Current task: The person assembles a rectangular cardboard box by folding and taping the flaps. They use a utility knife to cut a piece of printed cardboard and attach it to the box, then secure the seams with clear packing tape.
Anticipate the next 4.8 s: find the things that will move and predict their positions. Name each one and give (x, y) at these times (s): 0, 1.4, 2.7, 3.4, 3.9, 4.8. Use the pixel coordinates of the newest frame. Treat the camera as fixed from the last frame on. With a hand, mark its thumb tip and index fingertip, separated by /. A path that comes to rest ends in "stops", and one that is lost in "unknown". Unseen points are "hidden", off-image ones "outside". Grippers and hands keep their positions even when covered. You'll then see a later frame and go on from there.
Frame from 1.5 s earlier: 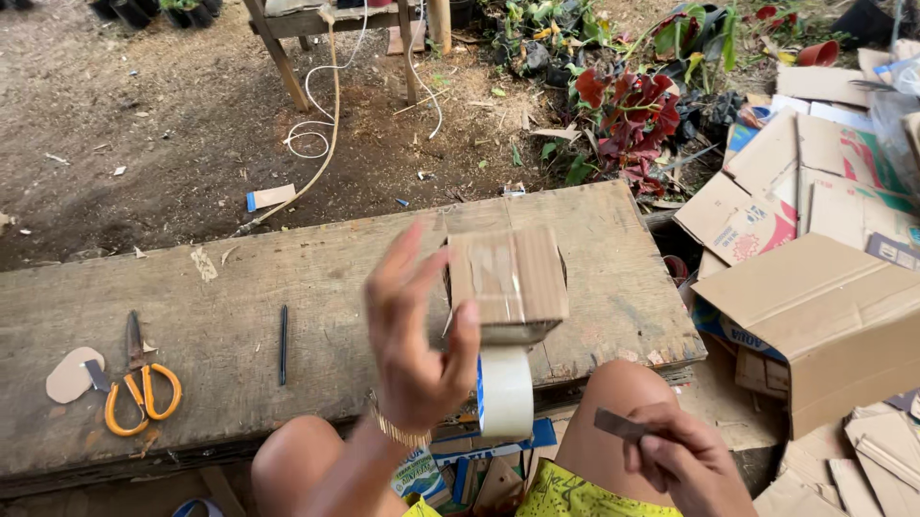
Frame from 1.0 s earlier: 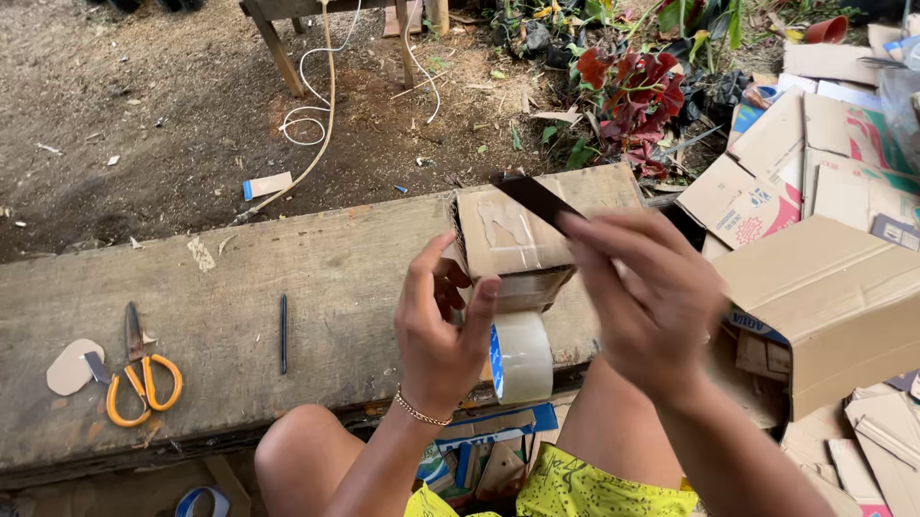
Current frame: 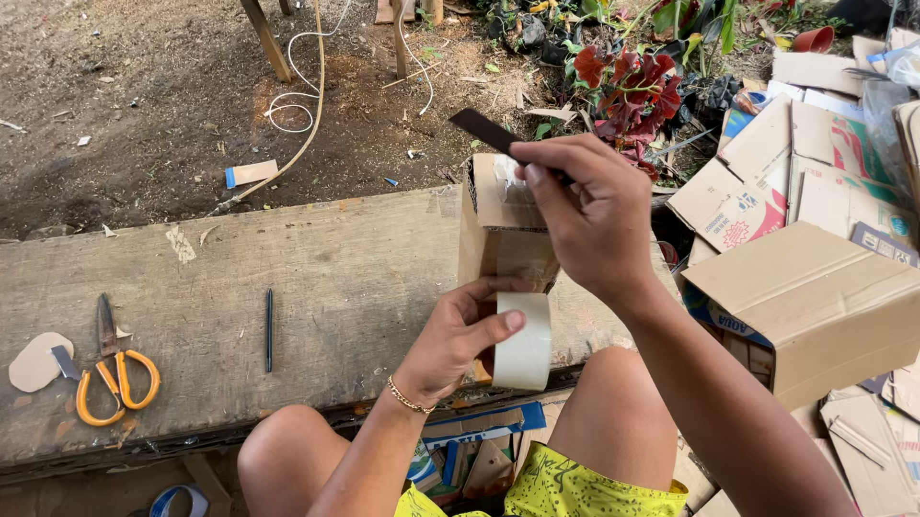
small rectangular cardboard box: (506, 230) (531, 213) (531, 212) (523, 235) (491, 243) (492, 252)
roll of clear packing tape: (520, 340) (516, 331) (497, 333) (448, 362) (411, 346) (393, 300)
utility knife blade: (492, 135) hidden (571, 309) stops
left hand: (526, 324)/(532, 290) (519, 310)/(527, 287) (509, 322)/(523, 298) (457, 356)/(481, 328) (408, 330)/(425, 301) (397, 311)/(375, 265)
right hand: (533, 166)/(519, 147) (614, 321)/(568, 272) (507, 239)/(558, 187) (483, 259)/(562, 217) (475, 282)/(564, 180) (525, 353)/(669, 249)

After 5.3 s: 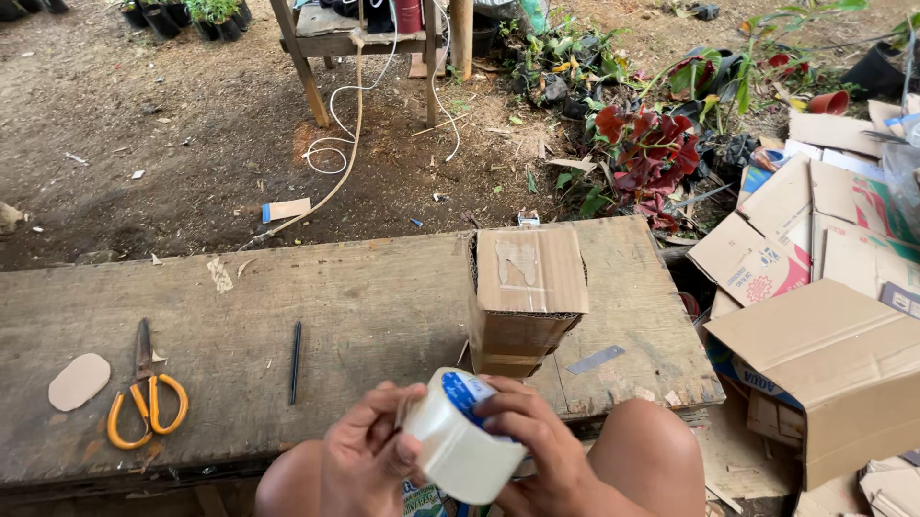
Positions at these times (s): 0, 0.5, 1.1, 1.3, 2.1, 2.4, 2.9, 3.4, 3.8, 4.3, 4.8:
small rectangular cardboard box: (526, 294) (526, 294) (526, 294) (526, 294) (526, 294) (526, 294) (526, 294) (526, 294) (552, 297) (551, 302) (541, 317)
roll of clear packing tape: (463, 434) (536, 412) (584, 218) (574, 227) (585, 247) (599, 250) (603, 253) (591, 255) (597, 254) (601, 265) (595, 288)
left hand: (426, 438)/(421, 389) (456, 357)/(475, 355) (444, 254)/(453, 262) (467, 247)/(460, 267) (485, 257)/(491, 281) (494, 260)/(498, 278) (411, 227)/(418, 175) (482, 315)/(461, 185) (562, 339)/(492, 235) (584, 359)/(530, 207) (560, 354)/(517, 232)
right hand: (469, 471)/(489, 416) (559, 468)/(555, 384) (567, 258)/(527, 151) (548, 246)/(528, 172) (557, 255)/(551, 195) (579, 257)/(568, 198) (584, 261)/(572, 199) (572, 269)/(561, 201) (576, 267)/(566, 200) (607, 240)/(564, 210) (595, 261)/(624, 293)

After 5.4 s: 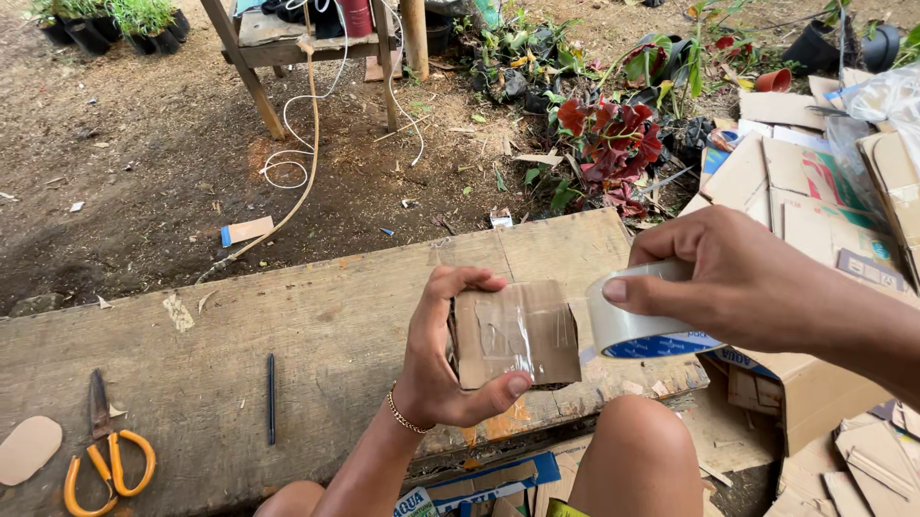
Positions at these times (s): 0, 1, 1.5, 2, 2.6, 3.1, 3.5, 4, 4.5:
small rectangular cardboard box: (515, 336) (520, 330) (547, 352) (544, 336) (546, 282) (529, 287) (529, 278) (510, 267) (510, 259)
roll of clear packing tape: (654, 312) (606, 327) (604, 343) (593, 359) (569, 405) (565, 401) (545, 395) (516, 379) (523, 346)
left hand: (526, 376)/(484, 271) (517, 389)/(518, 244) (567, 391)/(574, 263) (547, 359)/(589, 264) (516, 345)/(580, 297) (547, 335)/(565, 298) (538, 323)/(565, 293) (520, 324)/(552, 295) (507, 293)/(549, 230)
right hand: (600, 291)/(634, 310) (594, 292)/(618, 322) (591, 312)/(618, 342) (604, 327)/(603, 357) (592, 404)/(551, 395) (591, 407)/(550, 390) (551, 416)/(536, 406) (526, 405)/(508, 371) (536, 364)/(512, 341)

